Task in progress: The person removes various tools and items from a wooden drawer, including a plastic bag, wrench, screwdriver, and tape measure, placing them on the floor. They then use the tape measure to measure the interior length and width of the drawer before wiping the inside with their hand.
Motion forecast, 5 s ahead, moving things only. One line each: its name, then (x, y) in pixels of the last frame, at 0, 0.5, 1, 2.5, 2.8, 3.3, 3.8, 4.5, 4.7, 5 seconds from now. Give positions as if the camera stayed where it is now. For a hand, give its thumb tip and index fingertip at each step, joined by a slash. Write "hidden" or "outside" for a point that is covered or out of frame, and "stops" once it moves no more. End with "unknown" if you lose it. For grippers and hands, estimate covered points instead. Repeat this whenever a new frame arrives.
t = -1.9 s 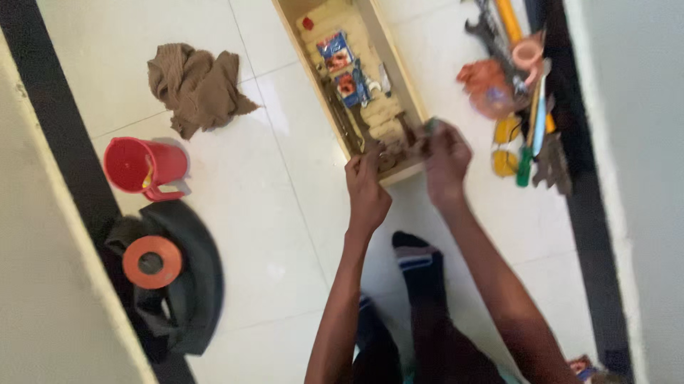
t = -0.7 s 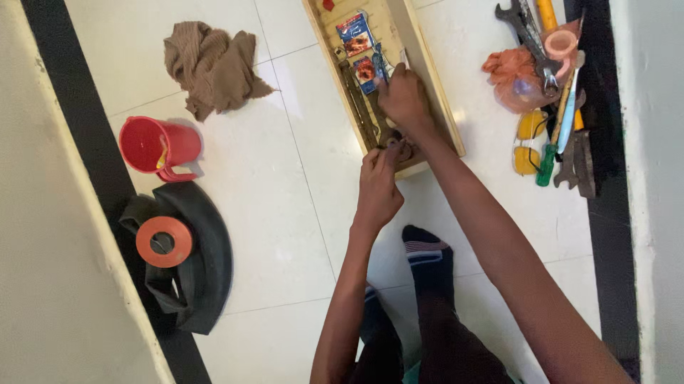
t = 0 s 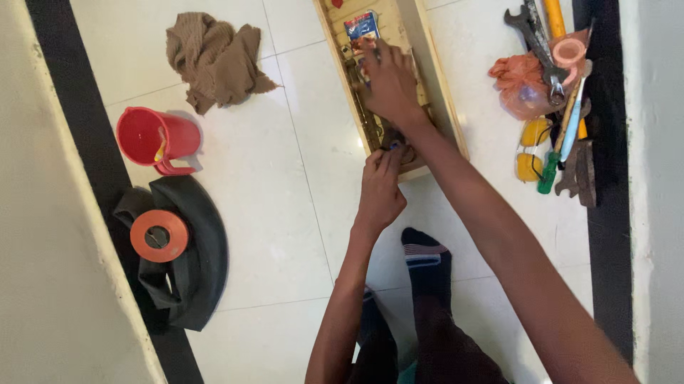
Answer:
wooden drawer: (389, 75) (402, 77) (395, 85) (394, 75) (401, 56) (404, 66) (393, 74) (391, 55) (389, 48) (383, 48)
blue and red packets: (362, 32) hidden hidden (446, 207) (474, 216) (578, 328) outside hidden hidden hidden
silver wrench: (394, 68) (394, 68) (394, 68) (394, 68) (394, 68) (394, 68) (394, 68) (394, 68) (379, 35) (381, 51)
left hand: (388, 187)/(402, 148) (398, 169)/(407, 126) (395, 192)/(413, 151) (400, 200)/(415, 164) (396, 193)/(419, 156) (399, 190)/(424, 160) (398, 190)/(422, 158) (394, 182)/(407, 147) (394, 184)/(411, 149) (394, 184)/(413, 151)
right hand: (358, 84)/(368, 40) (360, 58)/(366, 38) unknown

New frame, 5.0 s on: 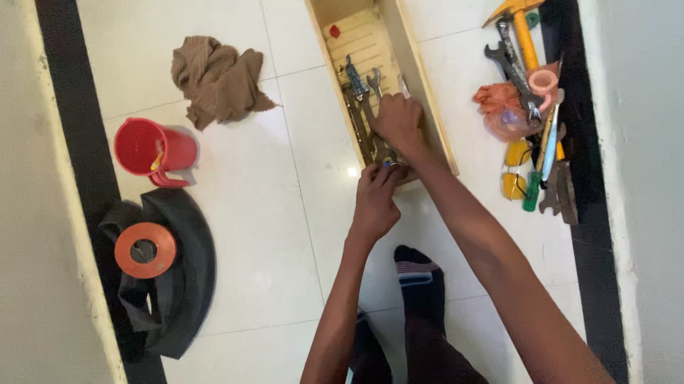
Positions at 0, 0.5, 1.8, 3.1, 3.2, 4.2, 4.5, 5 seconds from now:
silver wrench: (376, 85) (523, 135) (552, 101) stops
blue tube: (354, 78) (354, 78) (356, 74) (376, 81) (374, 81) (507, 89) (502, 56) (502, 56)
right hand: (376, 118)/(389, 110) (519, 156)/(522, 148) (369, 103)/(357, 84) (384, 87)/(378, 96) (387, 86)/(378, 94) (499, 102)/(497, 98) (515, 130)/(496, 125) (386, 127)/(396, 98)

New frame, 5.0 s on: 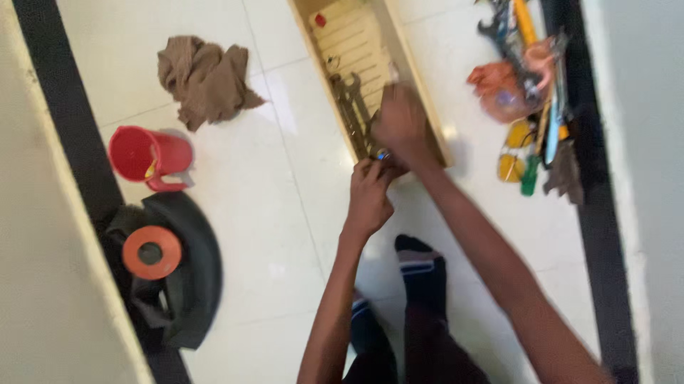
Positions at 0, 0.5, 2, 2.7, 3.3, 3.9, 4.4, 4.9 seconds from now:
wooden drawer: (366, 73) (370, 77) (371, 109) (373, 109) (374, 115) (384, 139) (379, 149) (381, 154)
small white tube: (391, 71) hidden (347, 82) (428, 124) (515, 170) (592, 245) (474, 209) (453, 207)
left hand: (378, 194)/(401, 170) (378, 196)/(405, 168) (386, 238)/(398, 213) (386, 237)/(397, 214) (394, 237)/(401, 215) (396, 242)/(401, 221) stops
right hand: (379, 113)/(387, 81) (380, 95)/(394, 57) (349, 100)/(351, 84) (352, 108)/(353, 89) (497, 172)/(499, 174) (574, 230)/(571, 233) (473, 216)/(479, 202) (457, 217)/(453, 211)

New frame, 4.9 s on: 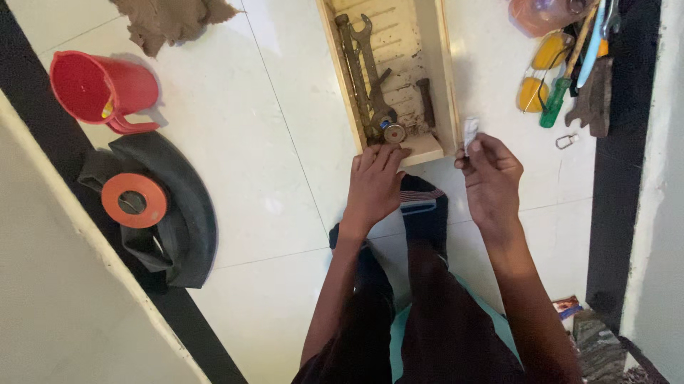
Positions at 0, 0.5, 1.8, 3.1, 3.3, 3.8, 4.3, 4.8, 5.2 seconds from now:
wooden drawer: (391, 64) (395, 66) (394, 70) (382, 13) (380, 15) (384, 16) (385, 8) stops
small white tube: (470, 133) (488, 107) (595, 17) stops
small clear screwdriver: hidden hidden hidden hidden hidden hidden hidden (570, 10) (621, 10)
left hand: (401, 176)/(409, 150) (378, 165)/(354, 120) (378, 162)/(362, 121) (373, 158)/(365, 120) (375, 160)/(365, 122) (378, 154)/(371, 118) (380, 154)/(371, 118) (379, 152)/(368, 116) (376, 153)/(366, 115)
right hand: (475, 145)/(471, 138) (490, 121)/(489, 109) (369, 86)/(364, 41) (367, 96)/(354, 71) (368, 96)/(358, 70) (362, 109)/(362, 82) (368, 101)/(370, 83) (585, 36)/(590, 29) (409, 95)/(415, 75)

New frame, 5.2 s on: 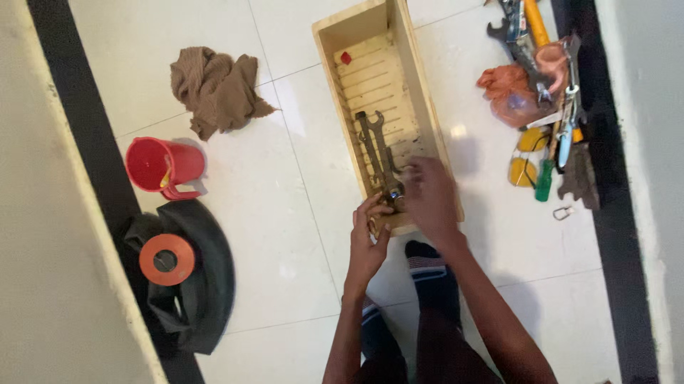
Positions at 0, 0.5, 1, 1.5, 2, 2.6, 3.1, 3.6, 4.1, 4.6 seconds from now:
long dark bolt: (371, 149) (371, 149) (389, 146) (393, 135) (402, 121) (460, 174) (468, 207) (483, 180) (476, 76) (488, 74)
rusty open-end wrench: (384, 155) (384, 155) (389, 157) (388, 147) (393, 135) (440, 184) (449, 215) (410, 206) (408, 207) (418, 208)
thin bent metal rod: (394, 163) hidden hidden hidden hidden hidden (434, 202) (421, 212) (409, 221) (397, 230)
left hand: (387, 225)/(376, 193) (389, 226)/(379, 195) (389, 227)/(377, 196) (390, 227)/(379, 195) (388, 227)/(383, 193) (418, 237)/(402, 198) (424, 234)/(433, 221) (405, 225)/(421, 219) (398, 231)/(413, 219) (400, 234)/(421, 221)
right hand: (413, 176)/(416, 161) (378, 171)/(393, 147) (382, 159)/(396, 146) (382, 137)/(385, 137) (389, 127)/(390, 123) (447, 181)/(441, 171) (475, 190)/(464, 191) (476, 165)/(477, 167) (475, 86)/(479, 74) (466, 169)/(463, 167)

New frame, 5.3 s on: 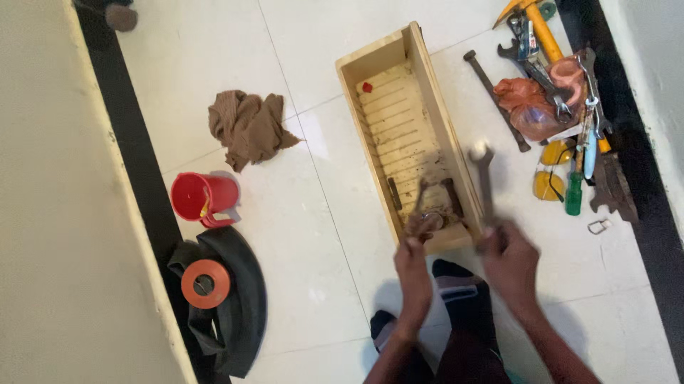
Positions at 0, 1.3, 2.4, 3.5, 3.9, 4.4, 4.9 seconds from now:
rusty open-end wrench: (486, 192) (505, 94) stops
thin bent metal rod: (418, 203) (532, 95) (523, 79) (523, 79) hidden hidden hidden
short dark metal bar: (394, 194) (394, 194) (434, 165) hidden hidden hidden hidden
small round tape measure: (433, 221) (433, 221) (433, 221) (433, 220) (433, 220) (423, 227) (424, 308)
left hand: (417, 238)/(428, 218) (431, 265)/(431, 230) (423, 266)/(441, 235) (419, 270)/(442, 240) (423, 241)/(414, 211) (394, 228)/(397, 226) (282, 168)/(276, 166)
right hand: (486, 230)/(488, 223) (513, 128)/(537, 101) (457, 171)/(453, 162) (423, 215)/(431, 205) (436, 210)/(433, 226) (423, 227)/(416, 235) (420, 300)/(413, 306)

